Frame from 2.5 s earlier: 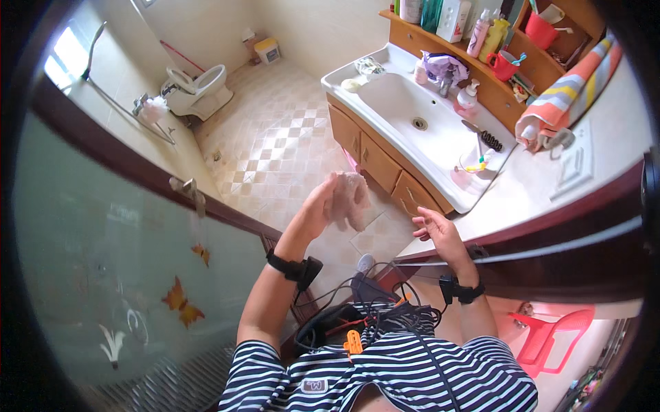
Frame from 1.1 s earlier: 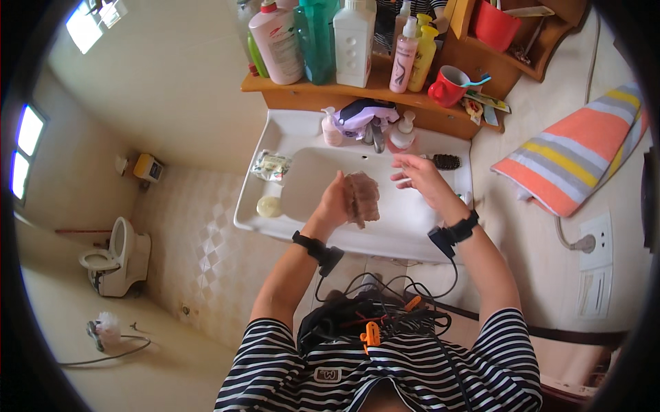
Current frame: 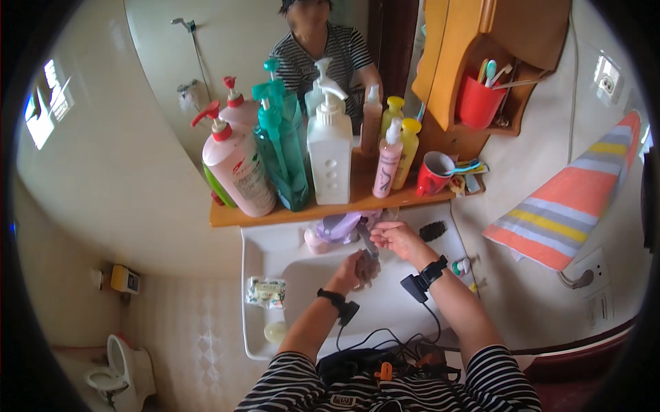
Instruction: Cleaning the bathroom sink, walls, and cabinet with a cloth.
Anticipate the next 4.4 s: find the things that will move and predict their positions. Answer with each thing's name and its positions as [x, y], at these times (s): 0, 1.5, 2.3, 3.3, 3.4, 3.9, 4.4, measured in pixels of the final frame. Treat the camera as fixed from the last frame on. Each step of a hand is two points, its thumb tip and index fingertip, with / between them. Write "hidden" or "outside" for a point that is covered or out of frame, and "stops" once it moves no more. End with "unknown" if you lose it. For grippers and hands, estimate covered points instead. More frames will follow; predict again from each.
left hand: [361, 248]/[374, 255] [362, 252]/[370, 259] [375, 260]/[375, 263] [371, 260]/[371, 262] [373, 260]/[375, 261] [365, 256]/[371, 259] [367, 255]/[372, 255]
right hand: [380, 232]/[372, 224] [382, 262]/[378, 260] [400, 273]/[396, 274] [423, 286]/[417, 284] stops

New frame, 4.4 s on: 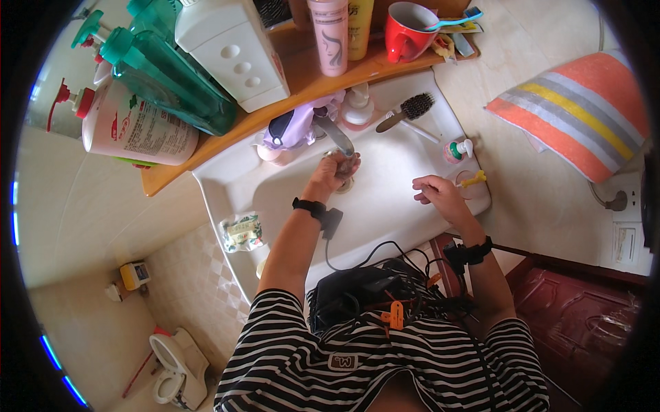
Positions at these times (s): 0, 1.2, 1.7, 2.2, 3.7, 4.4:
pinkish-gray cleaning cloth: [344, 166] [348, 169] [349, 170] [354, 167] [363, 159] [348, 165]
left hand: [346, 150]/[351, 148] [342, 148]/[351, 150] [350, 150]/[355, 152] [337, 141]/[357, 150] [347, 156]/[353, 161] [340, 144]/[356, 149]
right hand: [422, 184]/[413, 181] [423, 185]/[416, 184] [410, 185]/[404, 183] [361, 158]/[363, 154] [371, 144]/[372, 145] [356, 135]/[329, 114]

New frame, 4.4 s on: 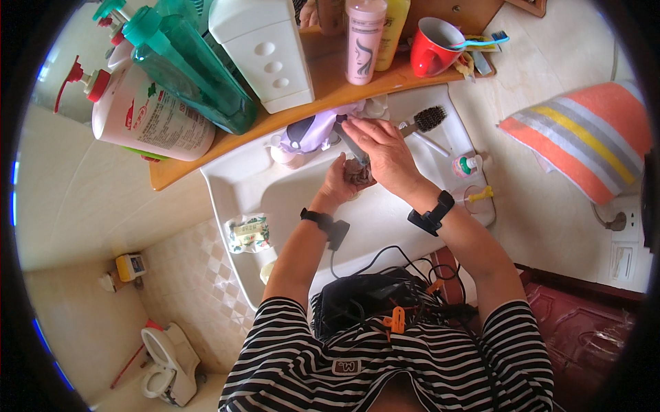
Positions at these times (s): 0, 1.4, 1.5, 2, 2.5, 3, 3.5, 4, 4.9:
pinkish-gray cleaning cloth: [357, 173] [362, 187] [343, 186] [376, 205] [465, 240] hidden hidden hidden hidden
metal faucet lever: [350, 141] [360, 153] stops
left hand: [350, 151]/[366, 157] [367, 167]/[365, 174] [350, 179]/[344, 183] [394, 193]/[380, 200] [478, 213]/[477, 235] [508, 276]/[502, 271] [503, 268]/[500, 263] unknown
right hand: [370, 144]/[346, 122] [436, 180]/[422, 167] [421, 182]/[403, 170] [427, 211]/[412, 196] [456, 251]/[465, 229] unknown

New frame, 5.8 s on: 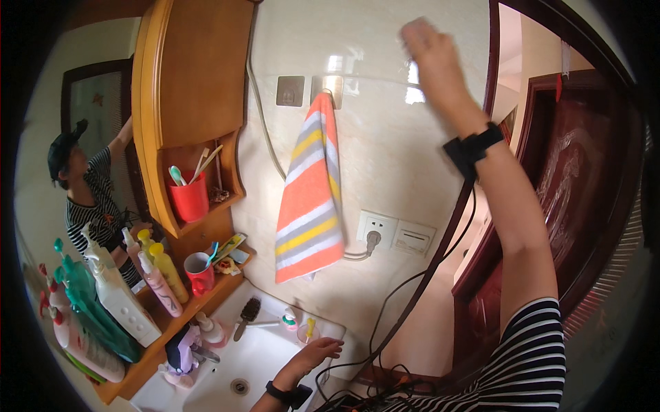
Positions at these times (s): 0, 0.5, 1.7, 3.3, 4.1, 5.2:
pinkish-gray cleaning cloth: [416, 34] [461, 6] [324, 11] [306, 64] [359, 190] [495, 64]
left hand: [338, 341]/[342, 340] [323, 340]/[327, 339] [316, 340]/[320, 341] [327, 344]/[330, 343] [340, 345]/[341, 345] [381, 337]/[379, 339]
right hand: [423, 49]/[406, 30] [462, 15]/[456, 2] [334, 20]/[326, 11] [336, 69]/[330, 66] [387, 193]/[383, 189] [493, 75]/[489, 68]

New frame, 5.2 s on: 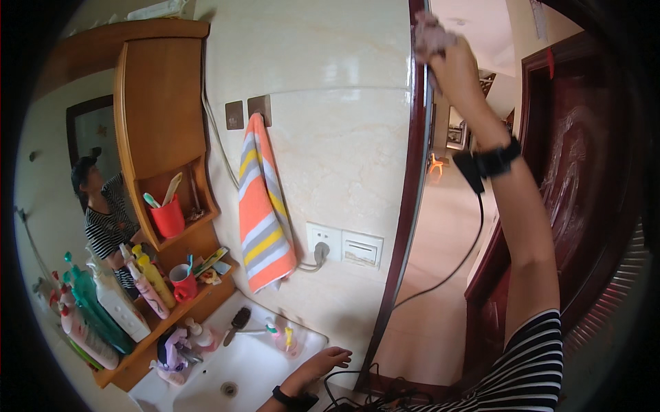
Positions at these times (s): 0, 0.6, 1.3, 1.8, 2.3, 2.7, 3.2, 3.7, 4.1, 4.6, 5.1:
pinkish-gray cleaning cloth: [429, 37] [413, 185] [379, 230] [385, 254] [306, 237] [355, 245] [339, 244] [346, 251] [341, 273] [336, 269] [364, 275]
left hand: [348, 349]/[351, 350] [351, 351]/[352, 347] [352, 352]/[353, 351] [345, 357]/[347, 356] [332, 361]/[335, 361] [325, 363]/[328, 362] [329, 362]/[333, 361] [331, 363]/[334, 362] [319, 368]/[323, 368] [319, 373]/[324, 373] [323, 374]/[327, 373]
right hand: [428, 50]/[424, 44] [410, 194]/[408, 182] [387, 246]/[392, 228] [393, 258]/[394, 248] [319, 235]/[318, 230] [365, 245]/[366, 240] [356, 244]/[352, 237] [360, 257]/[354, 249] [348, 283]/[345, 272] [344, 281]/[344, 272] [371, 289]/[369, 282]

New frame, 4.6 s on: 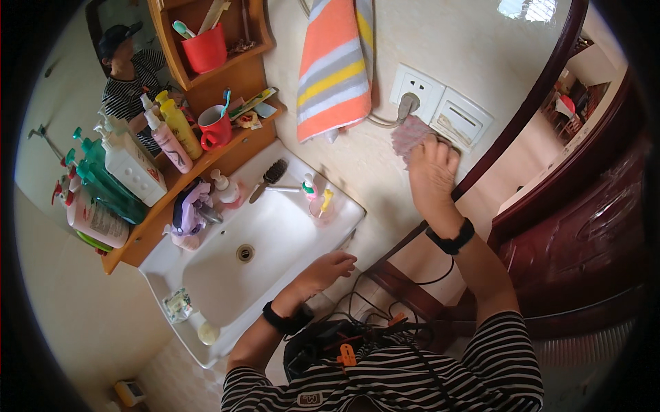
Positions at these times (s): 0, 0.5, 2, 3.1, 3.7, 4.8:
pinkish-gray cleaning cloth: [411, 137] [441, 156] [432, 131] [441, 135] stops
left hand: [352, 259]/[354, 258] [354, 261]/[357, 259] [405, 199]/[400, 162] [411, 198]/[412, 158] stops
right hand: [416, 154]/[420, 143] [442, 176]/[443, 167] [440, 153]/[441, 143] [450, 155]/[451, 147] [445, 148]/[448, 138] [446, 146]/[447, 142]

